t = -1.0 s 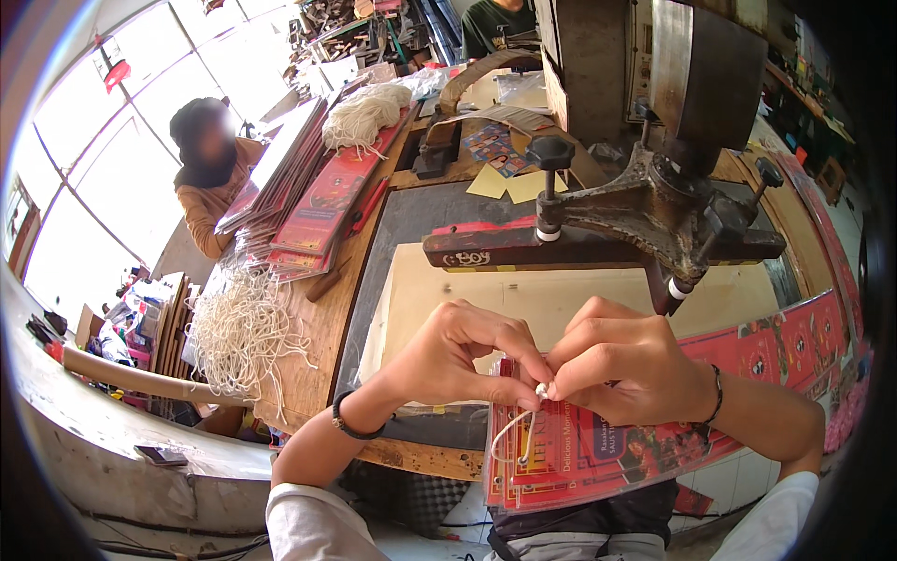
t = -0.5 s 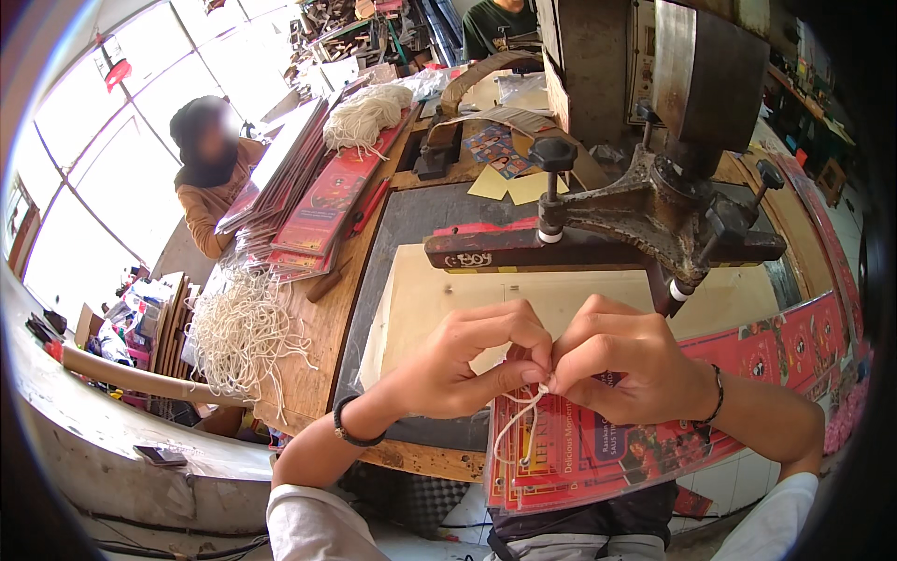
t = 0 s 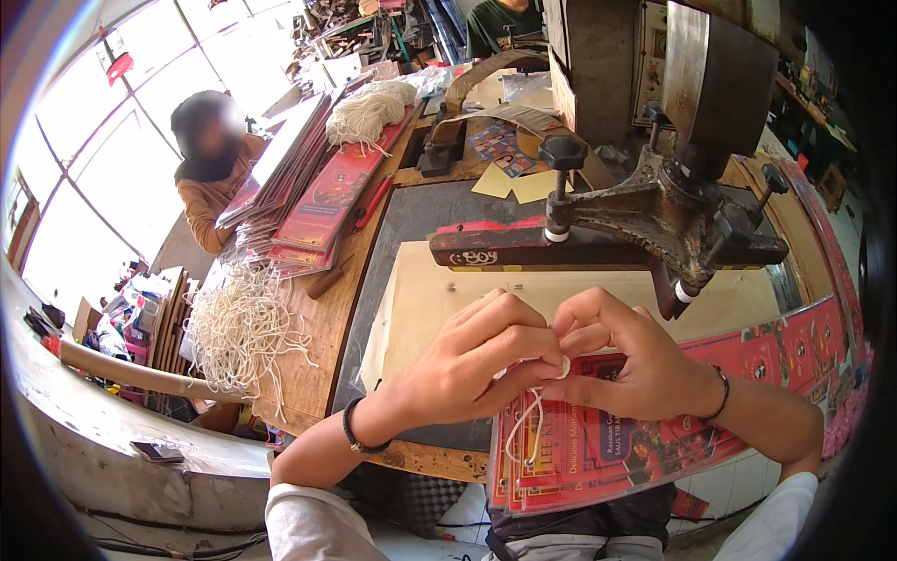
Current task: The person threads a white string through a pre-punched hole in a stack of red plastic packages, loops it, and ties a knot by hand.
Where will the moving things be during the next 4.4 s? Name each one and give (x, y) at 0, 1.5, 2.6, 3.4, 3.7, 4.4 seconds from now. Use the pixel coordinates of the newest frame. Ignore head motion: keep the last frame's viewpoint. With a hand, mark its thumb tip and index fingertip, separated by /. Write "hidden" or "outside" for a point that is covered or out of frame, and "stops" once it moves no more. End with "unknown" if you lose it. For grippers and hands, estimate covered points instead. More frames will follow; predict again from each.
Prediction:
left hand: (548, 360)/(553, 352) (539, 362)/(548, 345) (539, 350)/(542, 340) (539, 352)/(545, 340) (531, 337)/(526, 332) (540, 367)/(536, 342)
right hand: (554, 399)/(555, 330) (557, 368)/(558, 338) (555, 379)/(571, 344) (555, 374)/(566, 337) (554, 378)/(569, 342) (560, 383)/(571, 348)

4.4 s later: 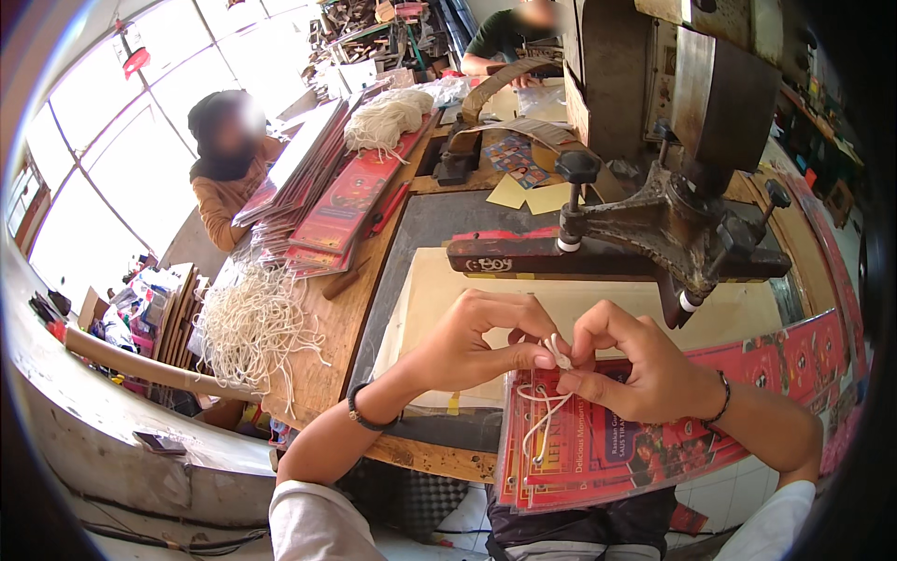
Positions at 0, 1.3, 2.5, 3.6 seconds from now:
left hand: (550, 370)/(547, 346) (550, 350)/(553, 339) (548, 349)/(552, 339) (540, 342)/(541, 333)
right hand: (569, 386)/(580, 352) (567, 371)/(562, 349) (570, 362)/(571, 345) (562, 361)/(559, 354)

